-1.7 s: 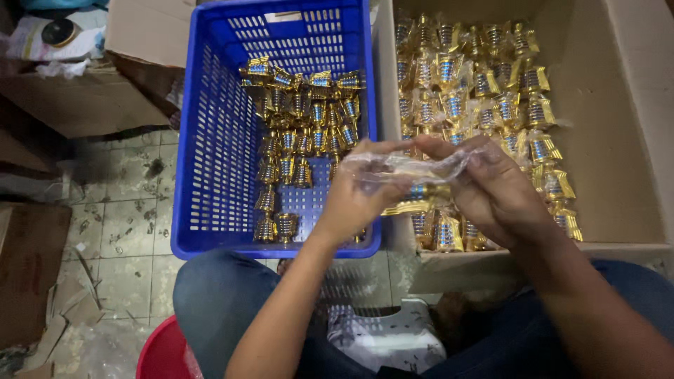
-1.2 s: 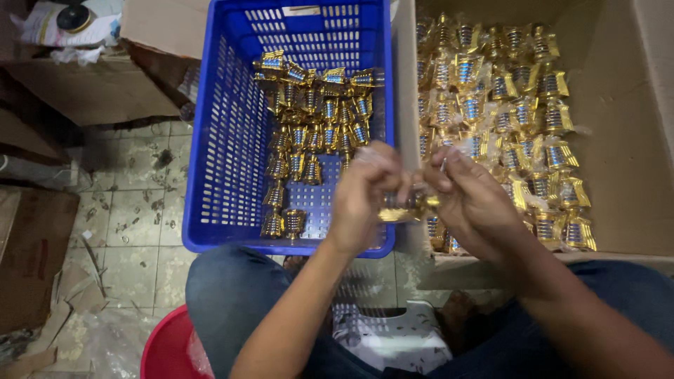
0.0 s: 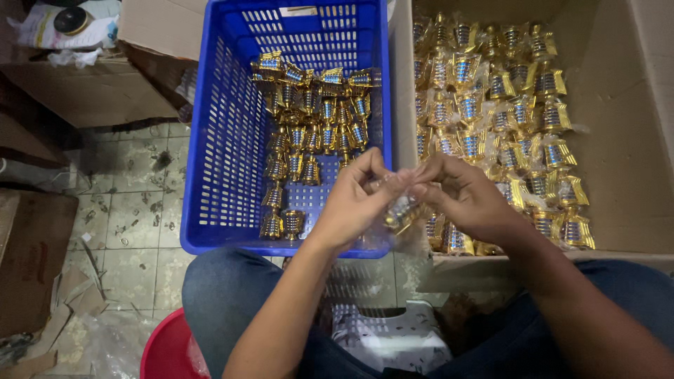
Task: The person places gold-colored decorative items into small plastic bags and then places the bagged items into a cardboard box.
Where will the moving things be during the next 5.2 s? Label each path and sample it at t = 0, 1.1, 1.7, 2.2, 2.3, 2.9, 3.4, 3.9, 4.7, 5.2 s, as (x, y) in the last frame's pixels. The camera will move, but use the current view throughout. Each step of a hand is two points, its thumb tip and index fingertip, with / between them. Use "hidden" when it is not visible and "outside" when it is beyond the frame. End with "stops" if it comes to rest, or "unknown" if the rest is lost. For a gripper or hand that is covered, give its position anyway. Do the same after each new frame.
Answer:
gold ornament in clear bag: (402, 214) (395, 211) (395, 184) (388, 190) (398, 175) (537, 117) (500, 146) hidden hidden hidden
gold ribbed ornament: hidden hidden hidden hidden hidden hidden hidden hidden (366, 172) (341, 131)
left hand: (416, 174)/(394, 184) (407, 177)/(379, 190) (368, 155)/(357, 170) (364, 156)/(349, 170) (374, 166)/(360, 173) (431, 206)/(438, 197) (423, 204)/(429, 190) (413, 209)/(421, 191) (213, 372)/(220, 368) (240, 339)/(221, 338)
right hand: (420, 192)/(419, 187) (401, 185)/(391, 189) (410, 182)/(412, 173) (380, 221)/(410, 159) (395, 203)/(420, 158) (513, 120)/(553, 98) (486, 146)/(503, 142) (488, 153)/(508, 128) (346, 188)/(352, 164) (326, 134)/(331, 140)

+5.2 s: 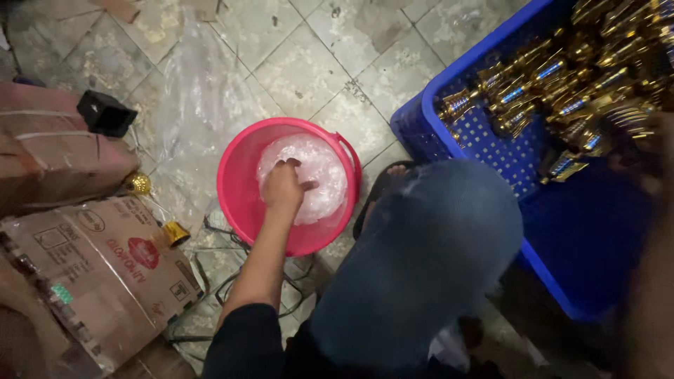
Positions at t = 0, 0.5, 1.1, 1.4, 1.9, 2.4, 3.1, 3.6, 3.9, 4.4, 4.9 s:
gold ribbed ornament: (634, 126) outside outside outside outside outside outside outside outside outside outside
left hand: (315, 183)/(300, 164) (659, 215)/outside outside outside outside outside outside outside outside outside outside

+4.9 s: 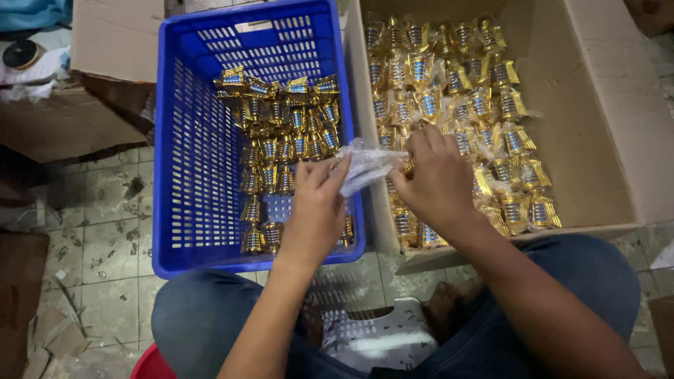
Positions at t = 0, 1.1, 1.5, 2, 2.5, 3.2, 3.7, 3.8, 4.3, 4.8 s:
gold ribbed ornament: (406, 171) (363, 187) (349, 190) (333, 194) (363, 207) (373, 194) (362, 192) (365, 199) (381, 209) (374, 210)
small clear plastic bag: (368, 166) (337, 175) (358, 157) (314, 190) (334, 197) (367, 171) (359, 174) (358, 183) (376, 196) (371, 196)
left hand: (331, 190)/(350, 159) (347, 211)/(346, 147) (356, 224)/(356, 156) (276, 182)/(300, 178) (321, 220)/(280, 151) (386, 194)/(365, 170) (307, 157)/(337, 152) (316, 158)/(346, 179) (370, 202)/(378, 166) (355, 181)/(380, 160)
right hand: (398, 166)/(408, 156) (361, 213)/(357, 158) (366, 187)/(349, 153) (341, 234)/(344, 198) (379, 195)/(393, 190) (388, 150)/(369, 165) (418, 135)/(385, 140) (416, 144)/(391, 153) (407, 146)/(404, 163) (386, 178)/(369, 159)

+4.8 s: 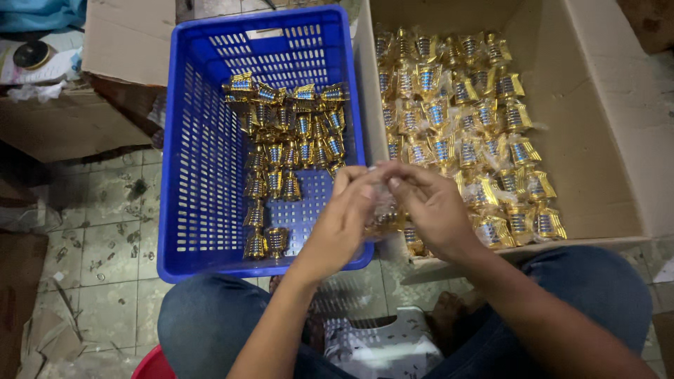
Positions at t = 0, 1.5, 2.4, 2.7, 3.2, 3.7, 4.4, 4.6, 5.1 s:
gold ribbed ornament: (384, 219) (370, 215) (382, 197) (359, 197) (444, 119) (476, 90) hidden hidden hidden
small clear plastic bag: (382, 205) (370, 207) (373, 193) (349, 192) (442, 117) (476, 90) hidden hidden hidden
left hand: (367, 190)/(391, 170) (367, 194)/(356, 197) (336, 174)/(333, 182) (318, 176)/(313, 182) (383, 195)/(386, 192) (364, 185)/(371, 178) (359, 188)/(368, 176) (360, 261)/(346, 220) outside
right hand: (396, 187)/(380, 168) (376, 192)/(375, 159) (407, 162)/(395, 168) (374, 207)/(360, 171) (444, 130)/(463, 111) (462, 103)/(493, 82) (468, 109)/(460, 86) (429, 23)/(436, 37) (316, 176)/(307, 141)

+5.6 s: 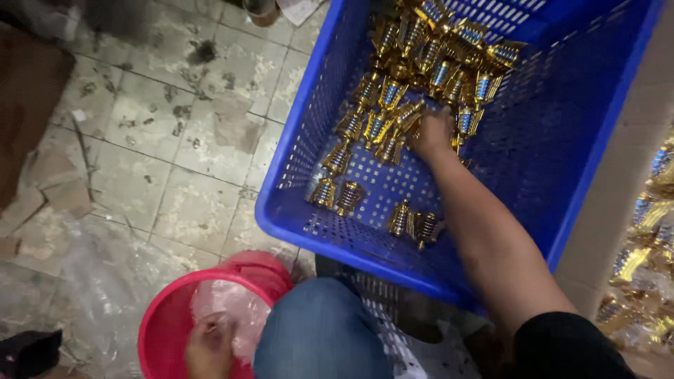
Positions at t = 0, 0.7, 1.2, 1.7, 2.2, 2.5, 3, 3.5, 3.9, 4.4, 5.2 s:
gold ribbed ornament: (423, 118) outside outside outside outside outside outside outside outside outside outside
small clear plastic bag: hidden outside outside outside (671, 259) (661, 236) (673, 239) outside outside outside outside
left hand: (232, 321)/(222, 320) outside/(667, 335) outside (638, 242)/outside (647, 258)/outside (562, 258)/(639, 231) (591, 277)/(673, 206) (616, 327)/outside (595, 323)/outside outside outside
right hand: (408, 136)/(420, 117) outside outside outside (639, 319)/(669, 257) (669, 334)/outside outside (662, 256)/outside (645, 297)/outside outside outside

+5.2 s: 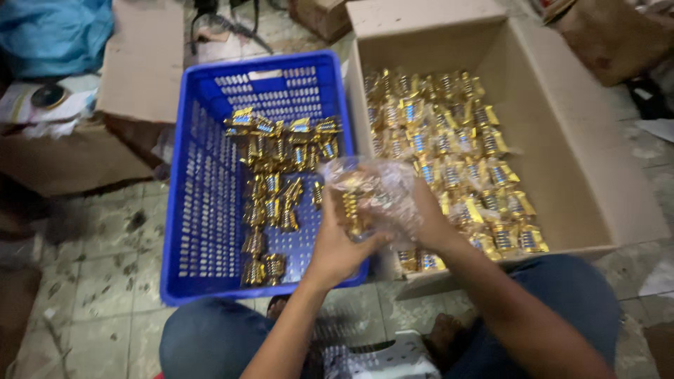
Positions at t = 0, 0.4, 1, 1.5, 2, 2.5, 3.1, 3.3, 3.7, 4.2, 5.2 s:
gold ribbed ornament: (356, 208) (342, 203) (380, 211) (377, 225) (371, 233) (371, 255) (380, 260) (374, 264) (373, 241) (368, 223) (356, 223)
small clear plastic bag: (374, 197) (363, 207) (390, 181) (375, 201) (375, 205) (372, 242) (372, 258) (374, 258) (374, 226) (363, 216) (350, 220)
left hand: (399, 237)/(337, 171) (358, 216)/(336, 184) (374, 227)/(346, 183) (314, 192)/(315, 187) (343, 200)/(363, 172) (342, 219)/(367, 228) (379, 245)/(362, 232) (383, 241)/(359, 239) (375, 226)/(359, 234) (358, 214)/(344, 217) (318, 197)/(309, 210)
right hand: (357, 203)/(361, 168) (383, 213)/(366, 193) (423, 171)/(387, 170) (432, 171)/(393, 191) (420, 168)/(382, 162) (402, 188)/(389, 204) (376, 244)/(363, 236) (381, 239)/(369, 235) (371, 208)/(368, 182) (364, 213)/(353, 201) (343, 259)/(354, 190)

